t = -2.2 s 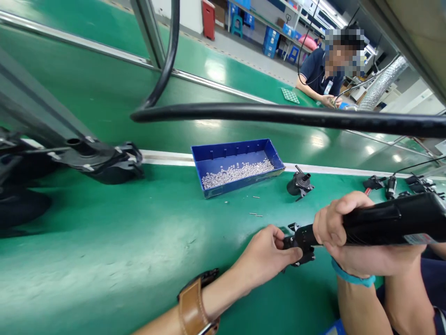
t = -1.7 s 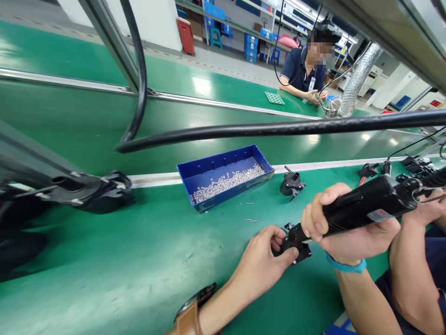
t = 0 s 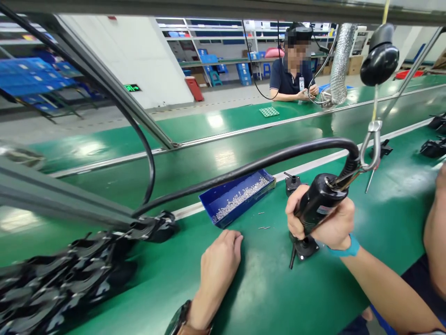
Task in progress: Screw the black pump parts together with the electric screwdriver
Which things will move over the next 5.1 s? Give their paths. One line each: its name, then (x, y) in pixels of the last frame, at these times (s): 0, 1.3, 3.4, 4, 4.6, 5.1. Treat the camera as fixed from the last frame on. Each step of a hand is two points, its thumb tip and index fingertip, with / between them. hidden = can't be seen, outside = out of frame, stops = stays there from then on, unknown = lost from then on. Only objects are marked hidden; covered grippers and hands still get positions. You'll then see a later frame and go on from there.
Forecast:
black electric screwdriver: (317, 205) (317, 208) hidden (304, 209) (306, 207) (309, 212)
left hand: (239, 236)/(240, 240) (295, 239)/(295, 244) (297, 237)/(299, 245) (298, 237)/(298, 243) (302, 244)/(300, 245) (310, 244)/(302, 243)
right hand: (338, 192)/(290, 213) (357, 201)/(296, 213) unknown

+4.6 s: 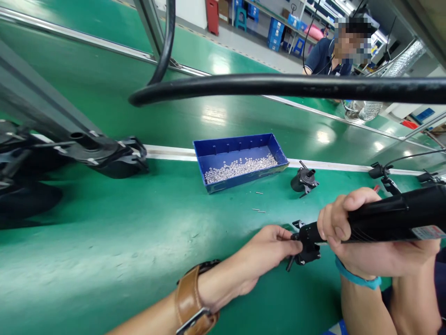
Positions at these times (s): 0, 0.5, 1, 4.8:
black electric screwdriver: (382, 220) (387, 228) hidden hidden
right hand: (435, 235)/(353, 210) outside/(354, 223) unknown

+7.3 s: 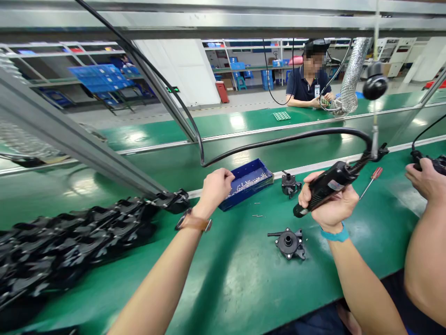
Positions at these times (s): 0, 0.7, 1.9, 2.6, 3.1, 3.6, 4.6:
black electric screwdriver: (325, 188) (314, 208) (295, 213) (287, 212) (288, 211) (277, 211) (292, 210)
left hand: (234, 177)/(233, 180) (285, 228)/(284, 237) (291, 240)/(285, 248) (290, 240)/(290, 249) (288, 240)/(288, 244) (288, 239)/(288, 244) (286, 245)/(287, 243)
right hand: (347, 178)/(308, 182) (341, 200)/(293, 206) (315, 217)/(281, 216) (297, 249)/(277, 215) (295, 243)/(279, 214) (296, 214)/(270, 216) (317, 217)/(281, 209)

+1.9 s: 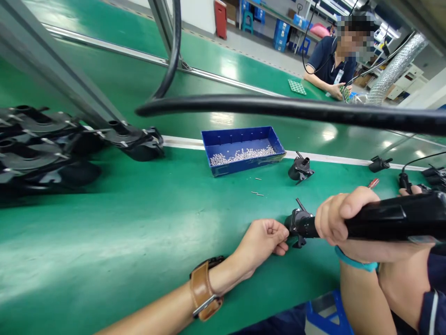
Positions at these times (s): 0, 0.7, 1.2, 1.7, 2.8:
black electric screwdriver: (380, 220) (363, 213) (366, 213) (361, 212) (365, 212)
right hand: (420, 235)/(350, 216) (381, 267)/(342, 213) (383, 261)/(343, 212) (415, 228)/(348, 215) (422, 235)/(346, 207)

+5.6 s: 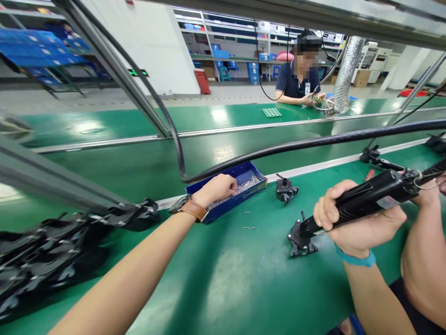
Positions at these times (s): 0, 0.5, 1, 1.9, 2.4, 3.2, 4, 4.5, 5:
black electric screwdriver: (355, 203) (375, 202) (348, 208) (336, 229) (325, 227) (330, 224) (319, 227) (316, 227) (325, 225)
black plastic pump housing: (300, 238) (300, 238) (297, 238) (289, 246) stops
left hand: (235, 189)/(235, 191) (238, 189)/(240, 194) (288, 272)/(293, 282) (287, 252)/(283, 264) (288, 249)/(288, 262) (289, 250)/(287, 265) (288, 250)/(289, 258) (285, 251)/(288, 253) (286, 247)/(288, 259)
right hand: (366, 202)/(343, 200) (418, 197)/(350, 193) (372, 201)/(321, 205) (396, 238)/(317, 223) (365, 247)/(307, 223) (373, 234)/(311, 221) (356, 247)/(312, 224) (367, 233)/(309, 222) unknown

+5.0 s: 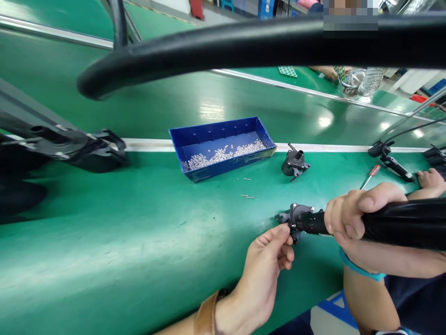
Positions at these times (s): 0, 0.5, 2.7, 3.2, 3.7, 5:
black electric screwdriver: (399, 220) (407, 219) (366, 249) (361, 253) (372, 263) (371, 242)
black plastic pump housing: (294, 222) (297, 220) (307, 214) stops
left hand: (294, 226)/(291, 237) (311, 229)/(301, 221) (233, 158)/(228, 156) unknown

